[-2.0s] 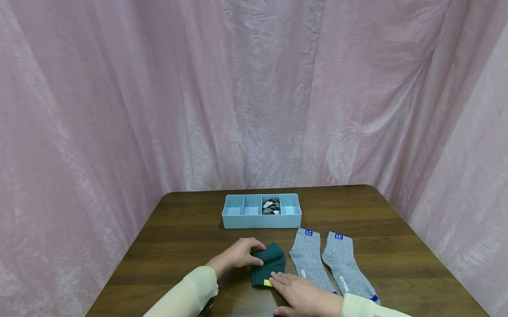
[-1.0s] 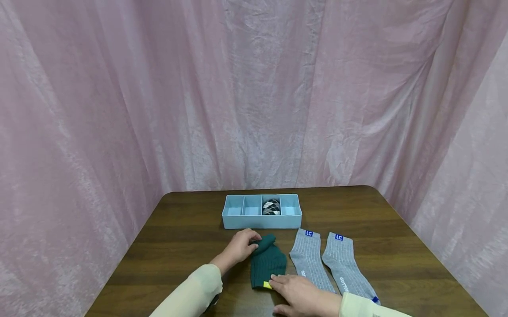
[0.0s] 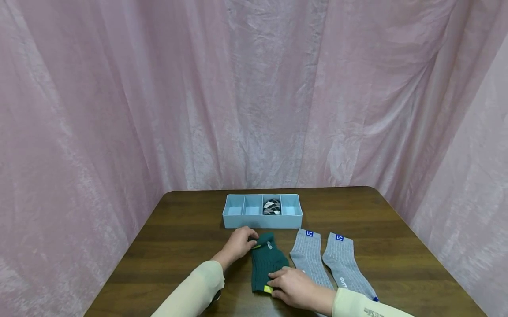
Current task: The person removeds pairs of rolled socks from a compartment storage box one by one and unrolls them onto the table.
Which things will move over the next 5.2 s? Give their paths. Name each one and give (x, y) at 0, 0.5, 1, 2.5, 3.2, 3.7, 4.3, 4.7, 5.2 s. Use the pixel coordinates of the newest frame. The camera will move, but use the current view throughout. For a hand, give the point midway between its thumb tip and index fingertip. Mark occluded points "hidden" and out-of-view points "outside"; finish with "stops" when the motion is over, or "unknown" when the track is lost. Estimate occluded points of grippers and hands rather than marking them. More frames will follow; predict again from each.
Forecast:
dark green sock: (268, 262) (268, 261) (268, 259) (267, 259) (260, 252) (257, 249) (256, 247) (257, 247) (260, 251)
dark green sock: hidden hidden hidden hidden hidden hidden hidden (248, 262) (241, 284)
left hand: (256, 240) (255, 234) (253, 230) (253, 241) (235, 245) (231, 244) (225, 252) (229, 263) (237, 263)
right hand: (267, 288) (266, 291) (266, 291) (266, 291) (272, 273) (269, 273) (273, 266) (280, 255) (280, 249)

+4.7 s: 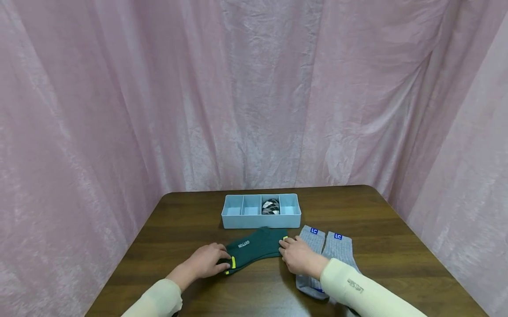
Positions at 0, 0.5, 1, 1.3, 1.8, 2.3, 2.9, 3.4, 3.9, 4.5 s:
dark green sock: (256, 247) (259, 250) (262, 254) (265, 258) (270, 259) (271, 260) (271, 259) (269, 258) (260, 255) (242, 259)
dark green sock: (248, 262) (241, 284) (247, 292) (259, 299) (276, 299) (278, 300) (278, 300) (279, 298) (278, 280) (273, 268)
left hand: (228, 263) (237, 264) (244, 273) (252, 279) (260, 281) (251, 243) (254, 244) (246, 242) (244, 240) (233, 243)

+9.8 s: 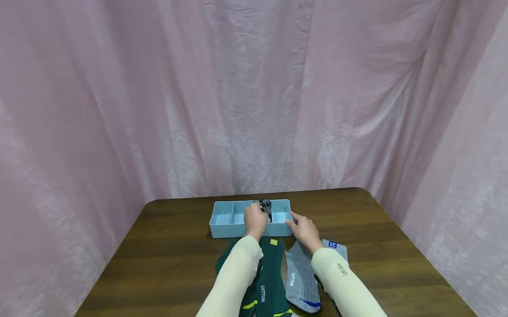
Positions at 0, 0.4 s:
left hand: (260, 210) (257, 200)

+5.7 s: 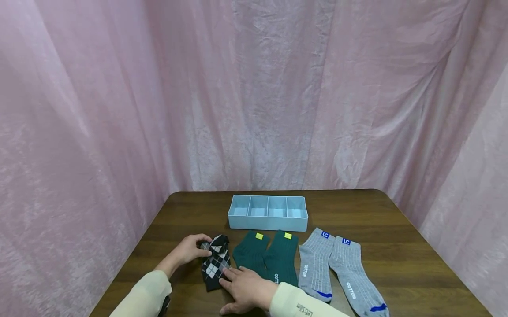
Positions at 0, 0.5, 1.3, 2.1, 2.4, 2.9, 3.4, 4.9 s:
black argyle pair of socks: (216, 262) (216, 258) (215, 256) (215, 254) (215, 252) (215, 250) (214, 249) (204, 246)
left hand: (211, 245) (209, 237) (210, 233) (209, 228) (206, 221) (205, 219) (207, 221) (192, 232)

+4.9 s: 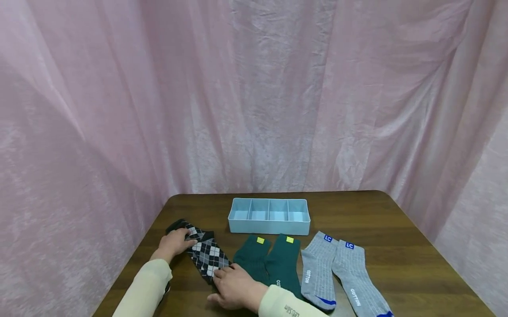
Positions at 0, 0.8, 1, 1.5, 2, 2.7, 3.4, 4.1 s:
black argyle pair of socks: (203, 250) (198, 251) (198, 251) (193, 246) (189, 246) (187, 251) (201, 262) (213, 265)
left hand: (192, 236) (188, 242) (189, 243) (181, 242) (182, 241) (184, 248) (202, 255) (200, 252)
right hand: (209, 289) (209, 282) (209, 284) (211, 287) (211, 288) (212, 282) (218, 273) (219, 275)

